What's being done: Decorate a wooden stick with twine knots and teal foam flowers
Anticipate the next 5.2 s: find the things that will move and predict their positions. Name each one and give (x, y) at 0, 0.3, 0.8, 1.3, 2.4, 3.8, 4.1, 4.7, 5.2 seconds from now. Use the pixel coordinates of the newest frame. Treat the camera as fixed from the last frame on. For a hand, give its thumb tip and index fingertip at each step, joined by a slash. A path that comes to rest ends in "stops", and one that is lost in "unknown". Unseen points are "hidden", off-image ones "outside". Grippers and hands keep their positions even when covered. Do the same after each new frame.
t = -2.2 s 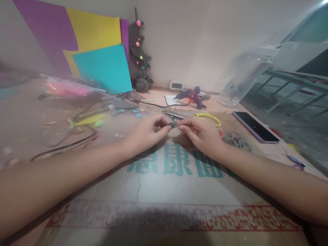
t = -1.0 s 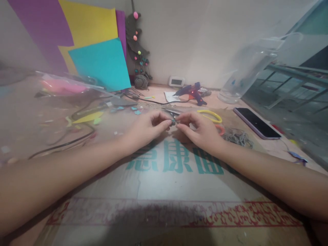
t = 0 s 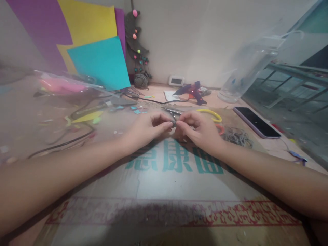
right hand: (176, 123)/(179, 124) (176, 122)/(179, 124) (176, 123)/(177, 124) (176, 124)/(178, 126) (173, 125)/(177, 124) (183, 114)/(184, 115) (191, 114)/(192, 115) (190, 113)/(193, 113) (188, 115)/(185, 117)

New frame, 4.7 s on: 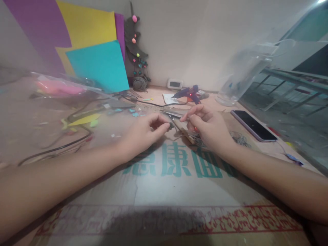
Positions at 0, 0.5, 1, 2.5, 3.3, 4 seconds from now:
right hand: (188, 116)/(191, 116) (187, 119)/(184, 121) (176, 125)/(173, 126) (174, 128)/(175, 130) (176, 123)/(175, 127) (177, 126)/(178, 132)

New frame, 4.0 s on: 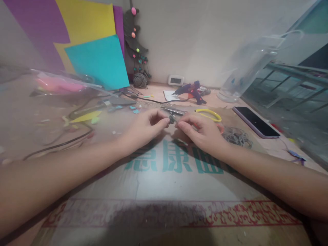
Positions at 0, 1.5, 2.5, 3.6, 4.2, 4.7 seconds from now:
thin stick with grey twine knot: (172, 120) (170, 117) (165, 114) stops
blue hot glue gun: (191, 90) (197, 88) (202, 120) stops
left hand: (170, 120)/(168, 125) (168, 118)/(165, 123) (165, 114)/(161, 120) stops
right hand: (178, 123)/(179, 129) (196, 96)/(198, 96) (189, 127)/(195, 129) (189, 126)/(195, 126) stops

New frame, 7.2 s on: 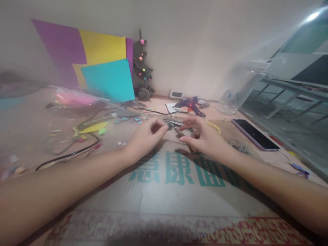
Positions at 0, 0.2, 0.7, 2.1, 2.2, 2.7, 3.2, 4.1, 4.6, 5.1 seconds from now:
left hand: (168, 127)/(164, 132) (169, 128)/(165, 132) (169, 129)/(166, 133) (170, 129)/(167, 133) (169, 129)/(166, 133) (169, 129)/(166, 133) (169, 130)/(167, 134) (170, 130)/(167, 135) (171, 131)/(168, 135) (172, 133)/(168, 137)
right hand: (179, 139)/(183, 123) (177, 138)/(181, 125) (184, 131)/(180, 134) (182, 135)/(182, 136) (183, 134)/(183, 139) (181, 135)/(184, 143) (181, 136)/(183, 144) (179, 135)/(178, 135) (175, 142)/(176, 145) (176, 134)/(176, 131)

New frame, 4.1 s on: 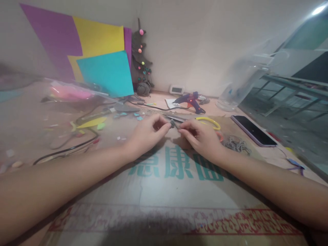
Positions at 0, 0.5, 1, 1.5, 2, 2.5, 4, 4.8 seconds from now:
scissors with yellow and orange handles: (196, 120) (196, 120) (196, 120) (196, 120) (196, 120) (196, 120) (211, 110) (215, 120)
bundle of grey twine: (236, 145) (235, 146) (235, 145) (235, 146) (235, 146) (230, 148) stops
left hand: (170, 125)/(167, 130) (171, 126)/(168, 130) (172, 128)/(168, 132) (173, 131)/(171, 135) (173, 129)/(170, 133) (173, 127)/(171, 131) (168, 123)/(166, 127) (167, 121)/(165, 125)
right hand: (179, 130)/(178, 130) (175, 137)/(176, 140) (176, 129)/(176, 127) (175, 130)/(178, 129) (178, 128)/(175, 125) (178, 125)/(180, 130) (211, 119)/(211, 107) (218, 120)/(212, 113)

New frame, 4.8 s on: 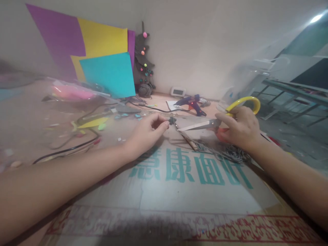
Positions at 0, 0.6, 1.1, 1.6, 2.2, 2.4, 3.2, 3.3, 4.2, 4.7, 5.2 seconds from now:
thin stick with grey twine knot: (172, 120) (174, 124) (175, 125) (175, 126) (175, 126) (175, 125) (163, 111) (166, 112) (177, 128) (175, 131) (175, 131)
scissors with yellow and orange handles: (216, 123) (212, 125) (212, 124) (212, 125) (212, 124) (212, 126) (203, 125) (202, 125) (206, 125) stops
left hand: (169, 123)/(167, 127) (171, 126)/(169, 130) (173, 127)/(169, 132) (173, 128)/(170, 132) (173, 128)/(170, 133) (172, 127)/(169, 131) (163, 114)/(161, 118) (164, 116)/(162, 119) (174, 131)/(175, 128) (173, 133)/(172, 133) (174, 134)/(173, 134)

